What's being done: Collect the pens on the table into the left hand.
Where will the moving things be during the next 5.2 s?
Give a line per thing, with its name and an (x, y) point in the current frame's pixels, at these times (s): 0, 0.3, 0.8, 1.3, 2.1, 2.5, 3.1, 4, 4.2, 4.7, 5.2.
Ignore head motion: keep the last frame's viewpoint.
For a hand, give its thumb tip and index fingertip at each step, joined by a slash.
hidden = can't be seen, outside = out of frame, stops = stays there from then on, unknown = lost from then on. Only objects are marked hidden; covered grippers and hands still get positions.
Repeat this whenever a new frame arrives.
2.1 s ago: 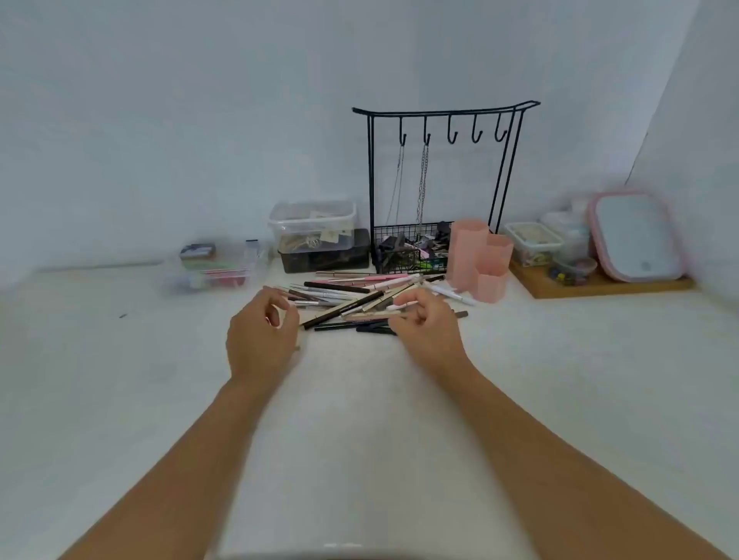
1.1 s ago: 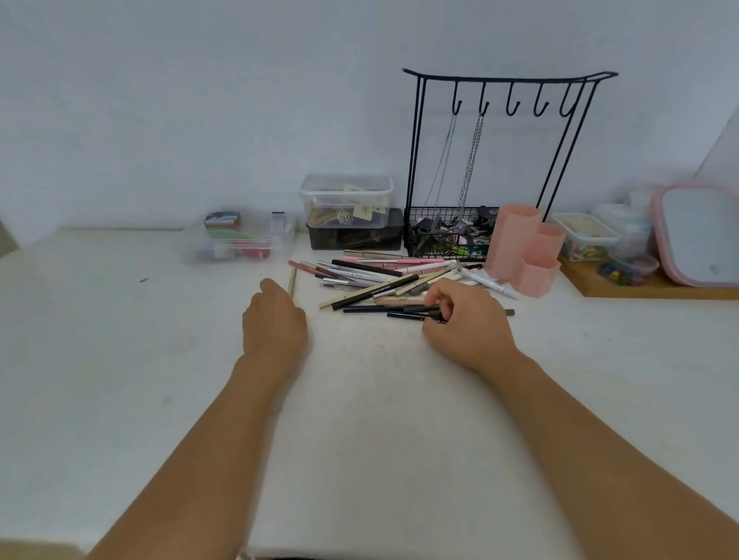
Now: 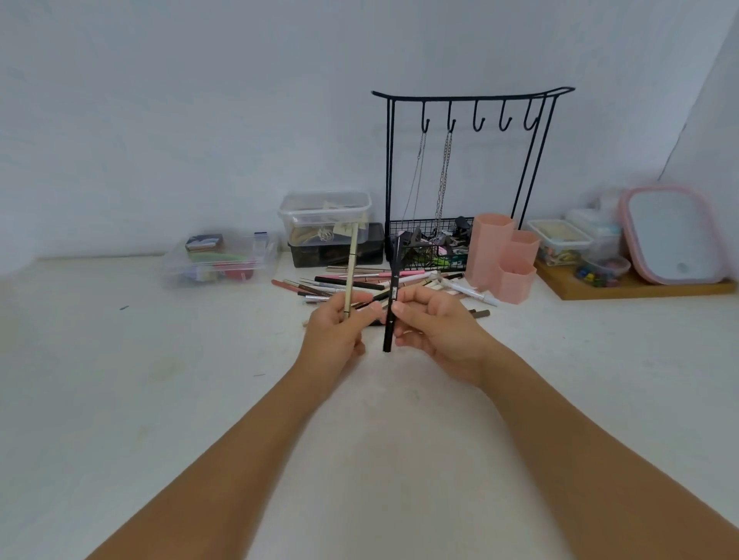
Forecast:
slim gold pen: (351, 269) (405, 257) (345, 267) (345, 265) (388, 259) (342, 263) (341, 261) (379, 261) (363, 258) (356, 257) hidden
black pen with label: (391, 305) (397, 285) (338, 275) (339, 274) (379, 289) (327, 275) (326, 278) (362, 287) (349, 277) (344, 278) (342, 277)
gray-brown pen: (476, 314) (476, 314) (441, 324) (439, 333) (388, 289) (336, 277) (337, 282) (376, 289) (363, 279) stops
dark green pencil: hidden hidden (431, 336) (431, 336) (431, 336) (431, 336) (433, 345) (381, 308) (368, 291) (365, 293) (362, 296)
white pen with clear cap: (470, 292) (470, 292) (470, 292) (470, 292) (470, 292) (470, 292) (470, 292) (470, 292) (468, 293) (462, 296) (378, 278)
left hand: (380, 307)/(375, 301) (403, 323)/(410, 310) (355, 291)/(343, 318) (355, 298)/(350, 317) (393, 313)/(401, 323) (362, 289)/(343, 317) (362, 289)/(360, 313) (395, 316)/(394, 324) (377, 292)/(359, 318) (377, 293)/(366, 318) (386, 284)/(373, 305)
right hand: (394, 309)/(390, 307) (390, 309)/(385, 306) (444, 330)/(437, 318) (451, 330)/(443, 330) (384, 303)/(382, 308) (447, 309)/(445, 297) (440, 328)/(438, 329) (374, 310)/(373, 312) (441, 281)/(441, 272) (480, 302)/(475, 295) (376, 304)/(377, 296)

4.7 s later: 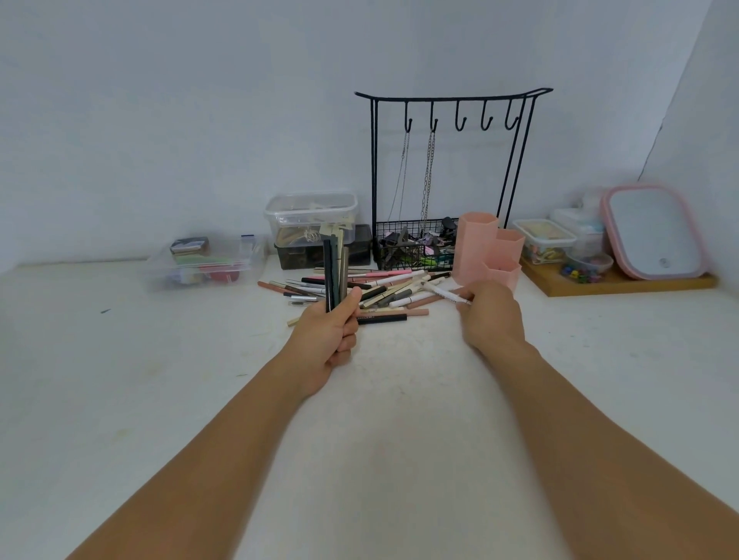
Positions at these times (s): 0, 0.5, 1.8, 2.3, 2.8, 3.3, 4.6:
white pen with clear cap: (449, 294) (361, 274) (305, 277) (304, 278) (323, 277) (310, 278) (310, 278)
long black pen: (380, 319) hidden (367, 322) (372, 269) (298, 276) (293, 266) (298, 270)
peach pen: (390, 312) (390, 312) (390, 312) (390, 312) (390, 312) (366, 315) (335, 280)
bundle of assorted pens: hidden hidden (303, 276) (304, 276) (322, 279) (306, 276) (315, 281)
left hand: (361, 290)/(351, 315) (369, 279)/(357, 302) (331, 278)/(318, 302) (340, 275)/(326, 298) (363, 289)/(354, 302) (347, 279)/(337, 302) (341, 269)/(347, 310)
right hand: (466, 299)/(462, 293) (360, 301)/(362, 292) (399, 320)/(398, 318) (410, 295)/(404, 302) (346, 324)/(342, 320) (375, 310)/(378, 313) (352, 315)/(346, 319)

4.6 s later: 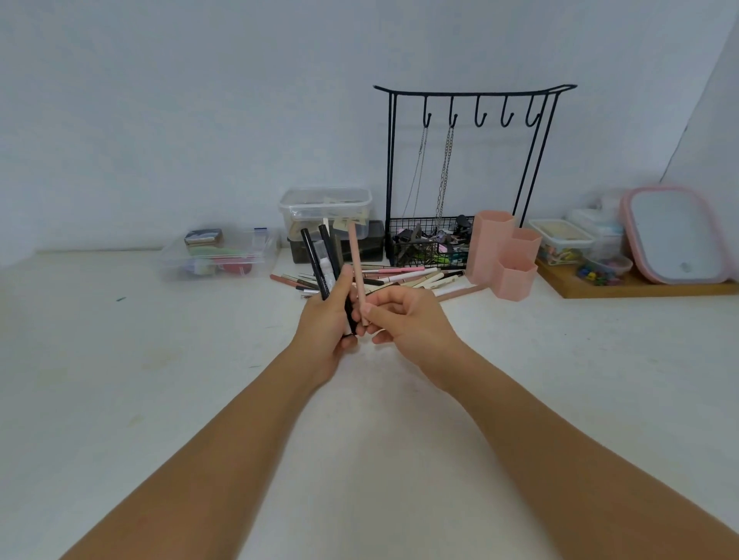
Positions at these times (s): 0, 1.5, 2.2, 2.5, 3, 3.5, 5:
white pen with clear cap: (327, 271) (334, 279) (366, 289) (360, 289) hidden hidden hidden
peach pen: (358, 272) (343, 267) (377, 277) (372, 278) hidden hidden hidden
white pen: hidden (431, 294) (383, 298) (378, 291) (325, 261) (339, 264) (347, 265)
cream pen: hidden (400, 320) (400, 320) (400, 320) (394, 317) (425, 296) (338, 274)
bundle of assorted pens: (330, 275) (339, 276) (367, 284) (366, 284) (317, 270) (330, 270) (341, 276)
left hand: (356, 264)/(361, 305) (372, 278)/(358, 305) (408, 304)/(389, 312) (402, 304)/(391, 310) (349, 281)/(343, 293) (360, 280)/(355, 299) (387, 288)/(373, 304)
right hand: (366, 311)/(360, 313) (433, 295)/(426, 293) (381, 285)/(385, 279) (389, 277)/(382, 275) (411, 316)/(407, 318) (452, 260)/(449, 270) (468, 315)/(444, 305)

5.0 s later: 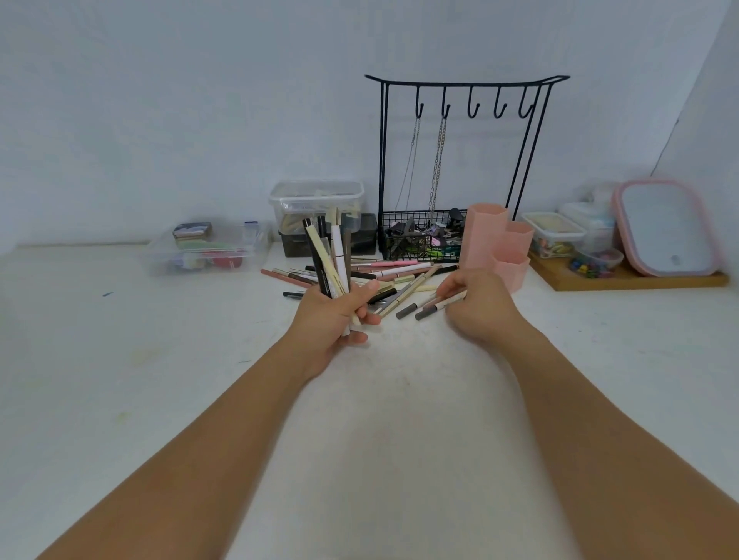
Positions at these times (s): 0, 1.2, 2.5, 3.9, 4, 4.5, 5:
white pen: (338, 259) (360, 256) hidden hidden hidden hidden hidden
cream pen: (328, 267) (352, 267) (354, 268) (364, 283) (363, 280) (354, 275) (357, 273)
white pen with gray cap: (442, 305) (378, 277) (364, 273) (371, 285) (370, 284) (361, 271) (366, 274)
dusty pink pencil: (431, 303) hidden (434, 308) (378, 265) (374, 261) hidden hidden
white pen with gray cap: (413, 308) (413, 308) (413, 308) (413, 308) (413, 308) (415, 310) (404, 264)
bundle of assorted pens: (333, 269) (348, 271) (348, 270) (359, 280) (357, 279) (347, 272) (352, 272)
left hand: (379, 281)/(364, 298) (382, 267)/(383, 297) (387, 293)/(376, 297) (400, 298)/(391, 302) (399, 296)/(388, 301) (387, 283)/(374, 295) (389, 282)/(381, 297)
right hand: (460, 309)/(437, 298) (381, 274)/(376, 268) (451, 304)/(434, 302) (379, 276)/(378, 279) (393, 273)/(390, 275) (434, 307)/(415, 302) (403, 261)/(400, 261)

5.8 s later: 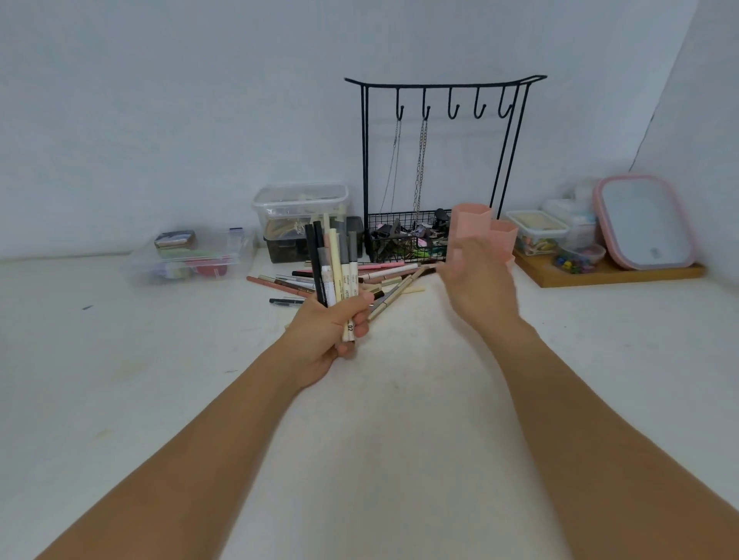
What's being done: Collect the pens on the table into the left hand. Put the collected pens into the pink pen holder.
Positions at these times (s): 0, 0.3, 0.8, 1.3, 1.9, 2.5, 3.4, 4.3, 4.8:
pink pen holder: (480, 234) (483, 244) (472, 256) (508, 267) (508, 267) (508, 267) (467, 277) (481, 244) (481, 244)
cream pen: (336, 271) (339, 273) (357, 276) hidden hidden hidden hidden hidden hidden
white pen with gray cap: (353, 277) (360, 278) (375, 281) hidden hidden hidden hidden hidden hidden
bundle of assorted pens: (335, 277) (341, 278) (356, 279) (389, 277) (464, 247) (529, 204) (491, 212) stops
left hand: (374, 295)/(368, 294) (381, 297)/(379, 296) (389, 314)/(380, 312) (395, 331)/(402, 311) (388, 328)/(384, 313) (375, 324)/(385, 310) (374, 320)/(386, 307) (324, 289)/(324, 277) (312, 295)/(321, 282)
right hand: (442, 258)/(450, 247) (478, 278)/(480, 266) (415, 276)/(437, 269) (358, 291)/(368, 295) (426, 246)/(434, 243) (503, 208)/(505, 207) (475, 241)/(488, 234) (465, 283)/(466, 267) (374, 302)/(365, 282)

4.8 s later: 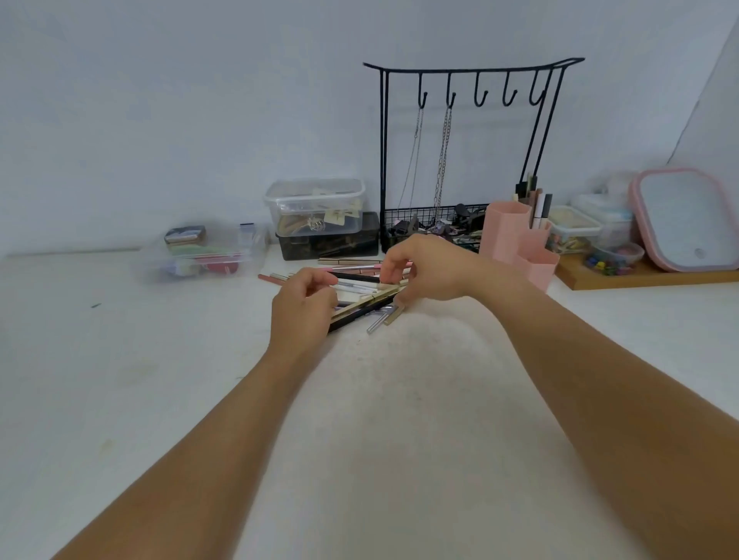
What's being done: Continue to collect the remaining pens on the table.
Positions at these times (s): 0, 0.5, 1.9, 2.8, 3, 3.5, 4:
black and gold pen pair: (360, 308) (370, 305) (323, 250) (303, 247) (306, 249) (333, 244) (359, 260)
gold pen: (395, 313) (395, 313) (395, 313) (395, 313) (363, 314) (367, 271) (362, 258)
left hand: (327, 296)/(337, 282) (354, 315)/(358, 300) (321, 265)/(340, 280) (316, 259)/(329, 276) (316, 260)/(331, 273) (345, 259)/(349, 288) (366, 279)/(359, 302)
right hand: (394, 305)/(383, 283) (388, 310)/(383, 304) (407, 283)/(395, 270) (385, 309)/(386, 302) (393, 312)/(390, 309) (381, 235)/(375, 237) (358, 241)/(363, 225)

